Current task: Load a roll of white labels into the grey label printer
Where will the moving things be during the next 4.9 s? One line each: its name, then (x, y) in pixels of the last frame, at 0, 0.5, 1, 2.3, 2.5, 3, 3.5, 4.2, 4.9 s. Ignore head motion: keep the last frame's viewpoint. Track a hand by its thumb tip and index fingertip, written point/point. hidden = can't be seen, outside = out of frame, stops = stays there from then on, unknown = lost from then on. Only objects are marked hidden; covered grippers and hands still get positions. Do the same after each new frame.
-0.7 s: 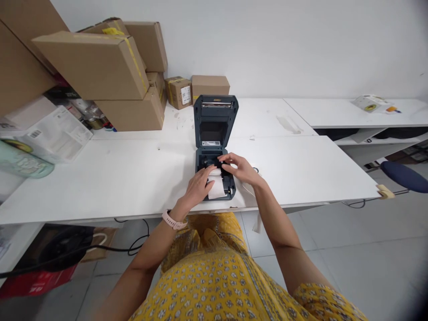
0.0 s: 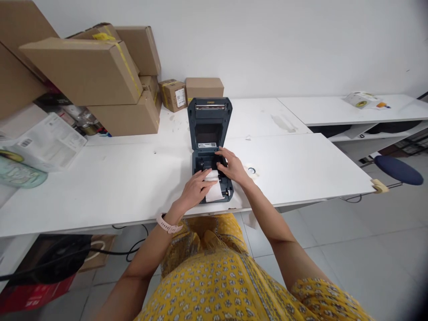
grey label printer with hinged lid: (211, 150) (211, 150) (211, 150) (211, 150) (210, 151) (211, 172) (211, 173) (212, 173) (211, 151)
left hand: (209, 184)/(218, 182) (210, 185)/(219, 184) (210, 185)/(219, 184) (213, 224)/(219, 220) (195, 217)/(202, 222) (199, 186)/(184, 174) (203, 188)/(196, 176) (225, 202)/(223, 208) (189, 188)/(190, 177)
right hand: (220, 163)/(214, 154) (219, 163)/(215, 153) (217, 163)/(216, 155) (237, 114)/(235, 102) (237, 90)/(221, 96) (225, 185)/(233, 167) (224, 184)/(231, 170) (225, 185)/(232, 170) (225, 186)/(219, 177)

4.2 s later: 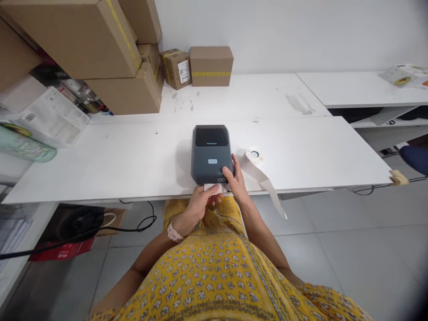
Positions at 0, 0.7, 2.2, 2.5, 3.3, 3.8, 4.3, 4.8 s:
grey label printer with hinged lid: (212, 155) (211, 131) stops
small white label roll: hidden hidden (210, 159) (265, 144) (236, 138) (236, 142) stops
large white label roll: (253, 158) (253, 158) (253, 158) (253, 158) (253, 158) (254, 153) (231, 146) (208, 152)
left hand: (222, 184)/(221, 190) (186, 168)/(188, 158) (194, 155)/(188, 135) (193, 154)/(192, 137) stops
right hand: (224, 168)/(233, 153) (223, 168)/(217, 158) (211, 157)/(201, 153) (271, 151)/(261, 129) (235, 141)/(229, 128) (254, 168)/(248, 148) (231, 166)/(218, 144) (211, 160)/(207, 146)

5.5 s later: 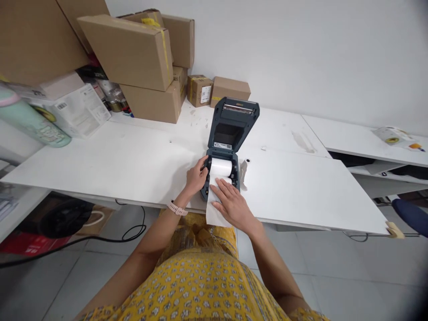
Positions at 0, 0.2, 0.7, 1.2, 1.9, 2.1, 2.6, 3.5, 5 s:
grey label printer with hinged lid: (227, 151) (227, 151) (227, 151) (227, 151) (227, 151) (228, 153) (223, 170) stops
left hand: (205, 169)/(208, 156) (205, 168)/(208, 157) (206, 169)/(207, 159) (209, 171)/(207, 160) (217, 191)/(205, 171) (217, 194)/(204, 172) (205, 181)/(198, 170) (207, 193)/(201, 182) (203, 188)/(202, 174)
right hand: (214, 202)/(211, 187) (211, 203)/(210, 187) (210, 204)/(210, 187) (209, 207)/(209, 187) (268, 108)/(259, 100) (270, 114)/(255, 108) (239, 190)/(243, 178) (235, 192)/(242, 181) (242, 195)/(242, 180)

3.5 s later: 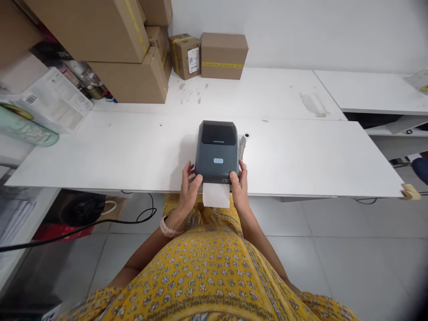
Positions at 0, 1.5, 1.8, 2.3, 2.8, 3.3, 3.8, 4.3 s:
grey label printer with hinged lid: (217, 152) (217, 152) (217, 153) (218, 142) (218, 127) stops
large white label roll: (216, 147) (216, 147) (216, 147) (216, 147) (216, 147) (215, 146) (281, 148) (270, 153)
left hand: (200, 177)/(195, 166) (196, 172)/(194, 157) (198, 172)/(194, 156) (184, 140)/(193, 131) (204, 152)/(199, 145) (203, 153)/(204, 144) stops
right hand: (232, 172)/(239, 159) (238, 175)/(237, 158) (237, 178)/(240, 159) (246, 131)/(256, 97) (238, 70)/(249, 46) (212, 155)/(205, 137) (266, 157)/(267, 125) (278, 152)/(275, 134)

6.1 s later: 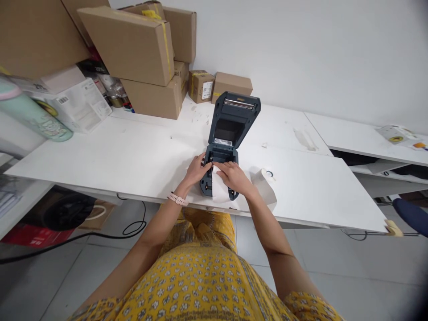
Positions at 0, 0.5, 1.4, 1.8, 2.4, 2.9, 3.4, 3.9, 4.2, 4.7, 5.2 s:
grey label printer with hinged lid: (226, 146) (226, 146) (226, 146) (226, 146) (226, 146) (225, 165) (222, 168) (222, 168) (223, 168) stops
left hand: (210, 163)/(207, 153) (211, 162)/(208, 153) (217, 175)/(221, 165) (221, 182)/(222, 167) (222, 192)/(223, 168) (212, 217)/(218, 214) (213, 177)/(207, 166) (209, 201)/(207, 212) (226, 200)/(222, 211) (213, 205)/(211, 224) (203, 175)/(204, 164)
right hand: (218, 171)/(213, 164) (220, 173)/(215, 168) (218, 179)/(216, 166) (225, 186)/(228, 171) (257, 99)/(257, 86) (245, 170)/(235, 163) (232, 184)/(241, 173) (232, 185)/(241, 173) (232, 184)/(240, 173) (228, 185)/(227, 176) (244, 186)/(243, 172)

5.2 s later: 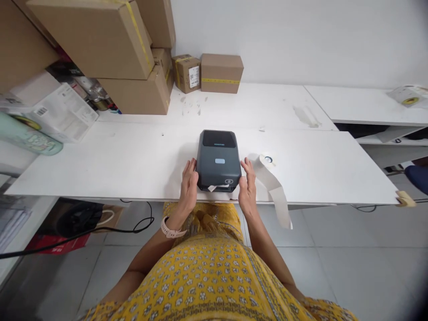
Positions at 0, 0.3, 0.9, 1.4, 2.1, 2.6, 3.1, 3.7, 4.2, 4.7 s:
grey label printer with hinged lid: (219, 160) (218, 154) (219, 136) stops
small white label roll: hidden (216, 164) (216, 164) (217, 165) (242, 156) (242, 161) stops
large white label roll: (266, 164) (266, 164) (266, 164) (266, 164) (266, 164) (268, 163) (232, 154) (214, 157) stops
left hand: (195, 171)/(197, 159) (188, 149)/(197, 140) (205, 160)/(202, 145) (199, 160)/(197, 139) (199, 159)/(199, 142) (200, 159)/(201, 143) (200, 158)/(198, 143) (199, 159)/(201, 144) (201, 157)/(200, 144) (213, 175)/(199, 154)
right hand: (239, 177)/(238, 162) (245, 160)/(250, 138) (219, 135)/(215, 133) (216, 167)/(207, 161) (243, 162)/(236, 156) (271, 173)/(261, 157) (229, 169)/(222, 149) (211, 164)/(210, 148) (209, 200)/(203, 177) (248, 123)/(246, 108)

